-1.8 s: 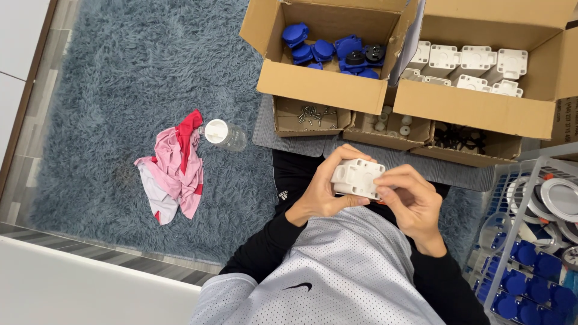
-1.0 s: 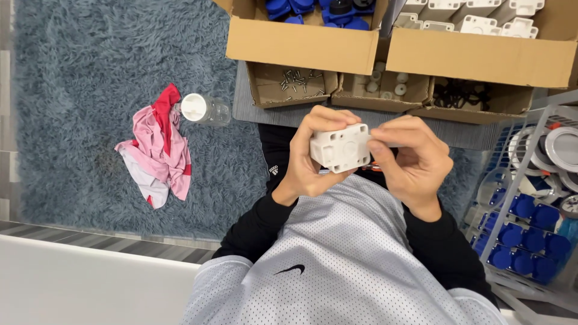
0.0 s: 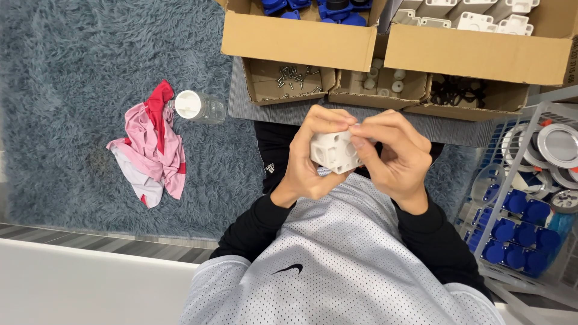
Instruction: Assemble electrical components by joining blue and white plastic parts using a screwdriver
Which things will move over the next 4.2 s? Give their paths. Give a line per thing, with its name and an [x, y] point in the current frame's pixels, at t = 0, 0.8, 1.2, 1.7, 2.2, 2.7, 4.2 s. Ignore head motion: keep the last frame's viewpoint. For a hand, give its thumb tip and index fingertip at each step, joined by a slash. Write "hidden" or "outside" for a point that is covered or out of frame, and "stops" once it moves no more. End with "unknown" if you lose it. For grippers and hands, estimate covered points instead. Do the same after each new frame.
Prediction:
white plastic socket housing: [336, 152] [337, 148] [340, 156] [345, 164] [343, 166] stops
small thin grey scraper piece: hidden [371, 132] [364, 131] [359, 140] [359, 143] stops
left hand: [353, 166]/[347, 129] [352, 168]/[343, 127] [348, 182]/[344, 133] [336, 191]/[350, 133] [339, 191]/[354, 135] [342, 195]/[354, 137] [339, 190]/[351, 137]
right hand: [354, 131]/[352, 128] [362, 130]/[360, 123] [368, 133]/[368, 125] [366, 138]/[366, 132] [369, 138]/[367, 135] [366, 144]/[367, 142] [365, 143]/[364, 142]

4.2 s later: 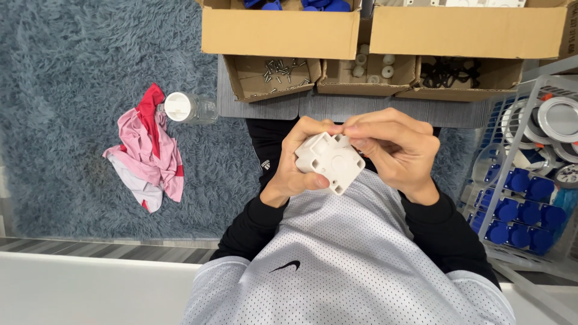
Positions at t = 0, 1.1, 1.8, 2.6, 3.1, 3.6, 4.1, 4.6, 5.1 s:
white plastic socket housing: [330, 162] [330, 161] [323, 152] stops
left hand: [328, 184]/[338, 129] [328, 186]/[338, 129] [318, 175]/[329, 115] [320, 169]/[335, 119] [323, 168]/[337, 117] [323, 165]/[337, 117] [320, 161]/[338, 115] stops
right hand: [351, 135]/[350, 133] [350, 131]/[348, 130] [351, 157]/[353, 157] [343, 160]/[342, 162] [343, 161]/[342, 163] [343, 158]/[342, 159] [342, 156]/[341, 158] [341, 154]/[340, 155] [341, 158]/[339, 160]

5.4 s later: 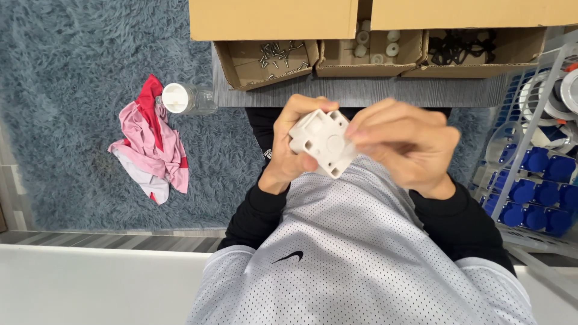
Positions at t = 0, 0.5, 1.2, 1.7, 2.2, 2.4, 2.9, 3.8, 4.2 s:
white plastic socket housing: [323, 143] [327, 150] [334, 155] [336, 153] [336, 145] [341, 134] [349, 124] [476, 96] outside
small thin grey scraper piece: hidden [372, 129] [355, 132] [351, 130] [363, 112] [368, 105] [397, 89] [400, 97] [400, 97]
left hand: [309, 170]/[332, 104] [324, 200]/[324, 116] [359, 199]/[341, 125] [364, 194]/[341, 122] [362, 186]/[342, 117] [320, 147]/[347, 108] [337, 121]/[352, 103] [382, 148]/[391, 118] [376, 155]/[382, 139]
right hand: [355, 144]/[355, 142] [383, 127]/[382, 118] [366, 130]/[369, 121] [361, 133]/[362, 126] [358, 120]/[362, 117] [382, 102]/[384, 100] [400, 100]/[398, 93] [481, 121]/[511, 63] outside

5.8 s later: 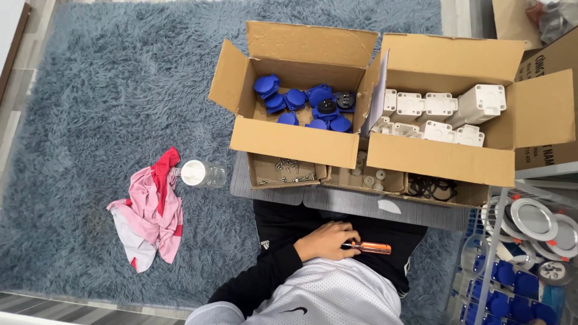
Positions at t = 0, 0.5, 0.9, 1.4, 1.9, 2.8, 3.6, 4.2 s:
orange-handled screwdriver: [358, 246] [357, 249] [356, 252] [343, 277] stops
white socket with blue lid: hidden hidden hidden [422, 261] [344, 235] [343, 217] stops
left hand: [357, 254]/[356, 244] [357, 256]/[355, 245] [356, 256]/[353, 246] [373, 285]/[378, 256] [349, 256]/[351, 238] [339, 220]/[345, 212] [334, 224]/[349, 223] [351, 231]/[348, 216]

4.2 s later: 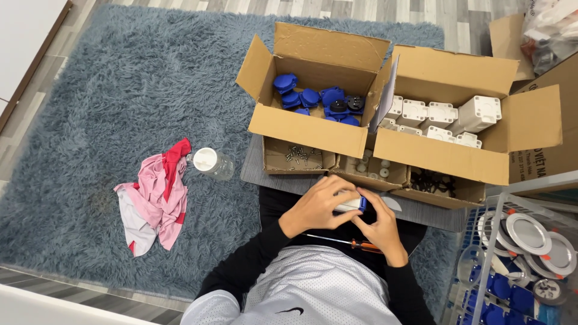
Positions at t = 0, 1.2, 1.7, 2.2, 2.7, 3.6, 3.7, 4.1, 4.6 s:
small white threaded cap: hidden hidden [342, 184] [343, 178] [365, 177] hidden hidden hidden hidden
left hand: [360, 212]/[358, 198] [351, 202]/[356, 198] [340, 184]/[352, 182] [344, 183]/[344, 177] [369, 182]/[366, 180] [346, 248]/[348, 239] [344, 248]/[345, 238] [347, 246]/[347, 240] [352, 241]/[351, 236]
right hand: [349, 214]/[358, 190] [347, 214]/[358, 190] [347, 215]/[359, 191] [347, 214]/[360, 189] [346, 215]/[359, 191] [345, 214]/[359, 189] [345, 214]/[359, 188] [369, 226]/[383, 205] [382, 253]/[380, 237]

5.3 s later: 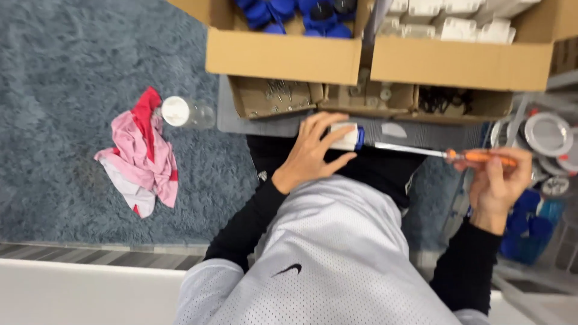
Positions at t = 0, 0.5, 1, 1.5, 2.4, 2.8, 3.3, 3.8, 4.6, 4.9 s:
orange-handled screwdriver: [443, 154] [435, 156] [432, 152] [427, 153] [425, 152] [422, 157] [423, 155] [424, 153] [426, 155] [429, 152]
right hand: [493, 159]/[498, 154] [482, 156]/[486, 155] [475, 150]/[481, 151] [462, 153]/[461, 154] [455, 158]/[457, 150] [456, 150]/[448, 151] [459, 148]/[447, 148] [454, 156]/[450, 148] [460, 150]/[454, 148] [457, 161]/[464, 149]

